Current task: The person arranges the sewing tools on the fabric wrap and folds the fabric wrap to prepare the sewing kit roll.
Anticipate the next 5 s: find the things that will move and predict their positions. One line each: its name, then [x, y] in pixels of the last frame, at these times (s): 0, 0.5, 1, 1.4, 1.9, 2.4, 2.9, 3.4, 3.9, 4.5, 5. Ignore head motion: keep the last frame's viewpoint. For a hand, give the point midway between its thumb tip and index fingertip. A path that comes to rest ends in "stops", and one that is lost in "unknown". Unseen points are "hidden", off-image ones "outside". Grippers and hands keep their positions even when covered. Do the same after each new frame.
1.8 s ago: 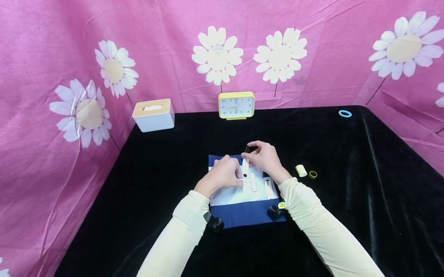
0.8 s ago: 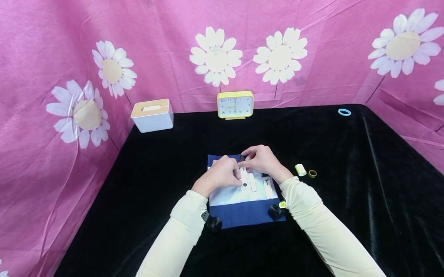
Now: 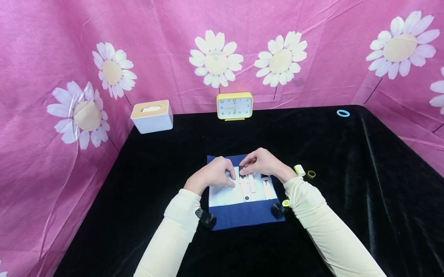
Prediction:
brass thimble ring: [312, 174] [312, 174] [312, 174] [312, 174] [312, 174] [312, 174] [312, 174] [312, 174] [313, 175] [305, 163] [250, 169]
right hand: [245, 171] [246, 173] [246, 175] [246, 176] [251, 160] [309, 153] [316, 168] [323, 176] [322, 177] [313, 165] [257, 171]

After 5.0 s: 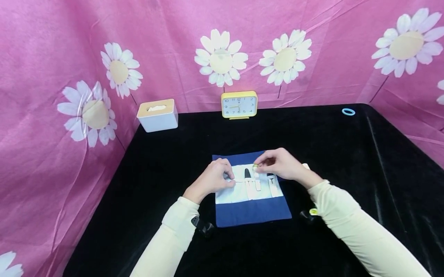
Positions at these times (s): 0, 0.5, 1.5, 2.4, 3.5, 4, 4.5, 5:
brass thimble ring: [255, 167] [241, 169] [238, 174] [238, 180] stops
left hand: [237, 184] [237, 183] [237, 183] [237, 183] [229, 182] [222, 186] stops
right hand: [262, 168] [246, 172] [243, 174] [243, 179] [254, 163] [317, 158] [317, 166] [312, 168]

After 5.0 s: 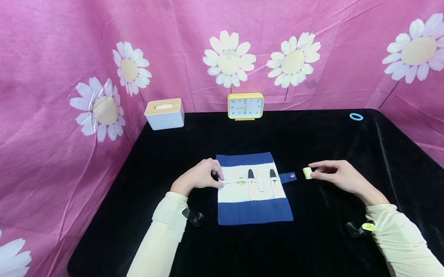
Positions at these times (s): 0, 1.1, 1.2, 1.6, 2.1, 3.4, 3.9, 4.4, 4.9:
pale yellow thread spool: [308, 173] [301, 169] [300, 168] [268, 160] [231, 168] [226, 171] stops
right hand: [318, 172] [309, 171] [308, 169] [275, 162] [238, 171] [232, 170] stops

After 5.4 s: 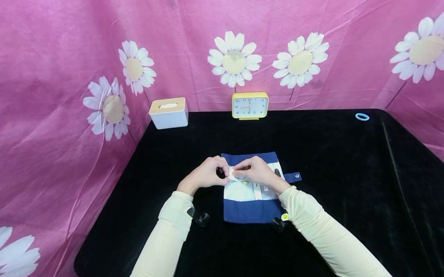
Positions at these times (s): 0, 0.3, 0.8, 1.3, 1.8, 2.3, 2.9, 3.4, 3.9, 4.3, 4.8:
left hand: [232, 181] [232, 181] [232, 179] [232, 179] [233, 178] [234, 179] [233, 180] [233, 181] [232, 179] [228, 164] [228, 160]
right hand: [237, 173] [238, 173] [238, 174] [238, 174] [238, 174] [238, 175] [240, 176] [240, 177] [240, 173] [251, 158] [291, 187]

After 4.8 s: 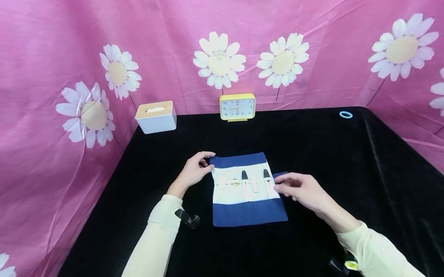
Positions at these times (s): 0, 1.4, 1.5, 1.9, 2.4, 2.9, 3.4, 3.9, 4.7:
blue and white fabric wrap: [246, 189] [246, 190] [246, 190] [247, 190] [250, 189] [250, 190] [249, 194] [243, 200] [246, 203]
pink thread snips with black tip: [246, 185] [246, 185] [246, 185] [247, 186] [248, 185] [249, 186] [250, 189] [245, 194] [246, 198]
brass thimble ring: [235, 183] [235, 183] [235, 183] [236, 184] [238, 185] [239, 187] [239, 192] [236, 200] [241, 208]
pale yellow thread spool: [222, 183] [222, 183] [222, 183] [222, 184] [225, 186] [226, 189] [229, 198] [229, 210] [241, 222]
left hand: [217, 162] [216, 161] [216, 161] [216, 161] [217, 159] [217, 161] [212, 174] [208, 194] [219, 223]
right hand: [279, 186] [283, 214] [283, 213] [286, 210] [291, 208] [293, 205] [296, 195] [288, 185] [280, 177]

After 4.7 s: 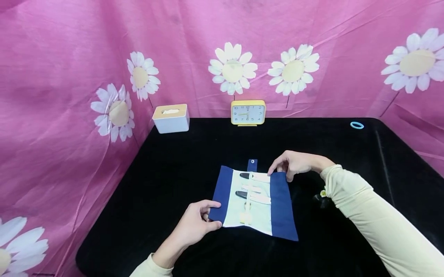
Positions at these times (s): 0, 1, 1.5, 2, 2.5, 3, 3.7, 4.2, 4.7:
left hand: [225, 218] [221, 221] [215, 215] [215, 220] [215, 210] [220, 207] [221, 197] [222, 191] [223, 188]
right hand: [286, 180] [296, 179] [301, 218] [298, 239] [298, 231] [306, 213] [302, 198] [295, 192] [294, 193]

